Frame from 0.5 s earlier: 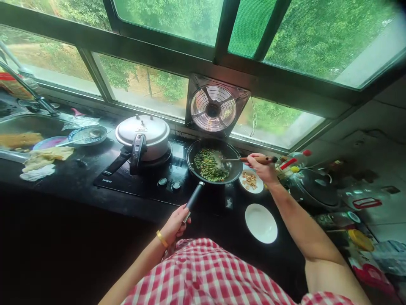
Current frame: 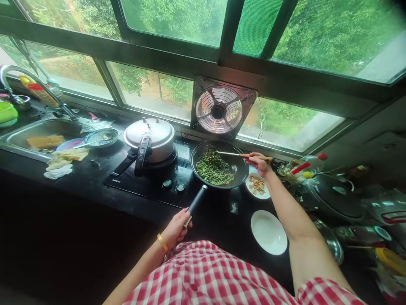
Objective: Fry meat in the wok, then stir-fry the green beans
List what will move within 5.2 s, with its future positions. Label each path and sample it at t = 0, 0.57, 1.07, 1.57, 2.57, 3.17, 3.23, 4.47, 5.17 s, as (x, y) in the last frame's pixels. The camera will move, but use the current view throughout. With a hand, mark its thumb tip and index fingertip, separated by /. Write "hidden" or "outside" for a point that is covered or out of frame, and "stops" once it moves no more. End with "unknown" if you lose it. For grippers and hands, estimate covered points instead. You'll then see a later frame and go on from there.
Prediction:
metal spatula with wooden handle: (241, 155) (262, 188) (237, 174) (255, 162) (243, 180) (253, 175) (252, 177) (243, 153) (263, 194)
left hand: (192, 211)/(191, 209) (192, 212)/(192, 209) (190, 211)/(191, 208) (170, 216)/(172, 215) (192, 213)/(191, 206) stops
right hand: (249, 157)/(250, 156) (280, 207)/(272, 202) (246, 178)/(245, 177) (261, 157)/(262, 158) (258, 196)/(252, 195) (263, 183)/(260, 180) (262, 185)/(259, 181) (250, 153)/(252, 152) (279, 211)/(272, 206)

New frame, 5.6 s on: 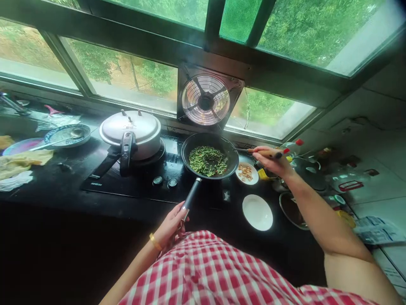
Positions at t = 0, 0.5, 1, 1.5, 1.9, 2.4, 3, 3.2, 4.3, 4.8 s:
metal spatula with wooden handle: (250, 151) (234, 147) (250, 149) (225, 166) (252, 186) (253, 154) (237, 147) (226, 149) (253, 154) (247, 147)
right hand: (254, 156)/(251, 154) (234, 137)/(235, 143) (255, 143)/(256, 143) (234, 177)/(229, 174) (266, 200)/(259, 197) (257, 152)/(257, 152) (245, 146)/(248, 146) (234, 152)/(235, 151) (253, 154)/(253, 154) (251, 146)/(253, 144)

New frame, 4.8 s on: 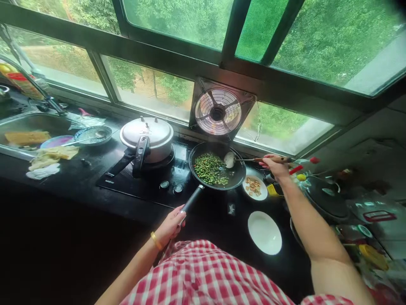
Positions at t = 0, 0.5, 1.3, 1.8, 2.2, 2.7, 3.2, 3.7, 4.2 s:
metal spatula with wooden handle: (257, 159) (258, 162) (261, 168) (254, 161) (225, 175) (246, 194) (229, 184) (246, 168) (252, 166)

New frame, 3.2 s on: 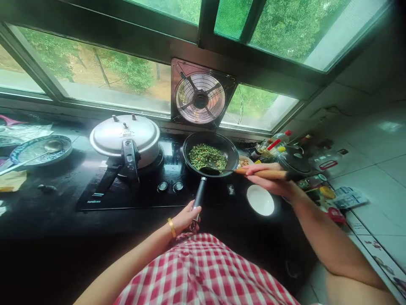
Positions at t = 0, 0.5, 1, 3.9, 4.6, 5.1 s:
metal spatula with wooden handle: (240, 171) (247, 153) (250, 149) (251, 178) (226, 161) (242, 166)
right hand: (248, 176)/(245, 175) (249, 148)/(250, 150) (251, 143)/(251, 144) (266, 196)/(259, 195) (231, 172)/(229, 172) (253, 175)/(250, 173)

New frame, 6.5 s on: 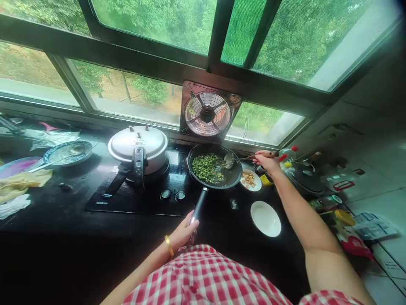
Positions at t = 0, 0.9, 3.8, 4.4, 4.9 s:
metal spatula with wooden handle: (252, 157) (233, 195) hidden hidden hidden
plain white bowl: (266, 219) (266, 219) outside outside outside
left hand: (199, 221)/(195, 211) (172, 220)/(171, 220) outside outside outside/(235, 302)
right hand: (256, 156)/(255, 154) (239, 218)/(232, 214) outside outside outside

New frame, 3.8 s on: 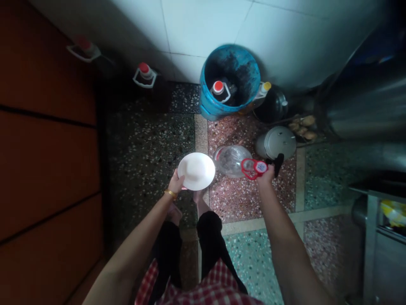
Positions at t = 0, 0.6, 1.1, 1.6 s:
plain white bowl: (197, 171) (132, 180) (119, 184) (118, 183)
large clear plastic water bottle with red handle: (236, 162) (206, 161) (192, 162) (189, 164)
left hand: (185, 176)/(182, 168) (169, 178)/(165, 170) (158, 179)/(155, 173) (155, 180)/(152, 175)
right hand: (267, 162)/(263, 166) (204, 152)/(205, 156) (175, 157)/(178, 163) (169, 161)/(170, 165)

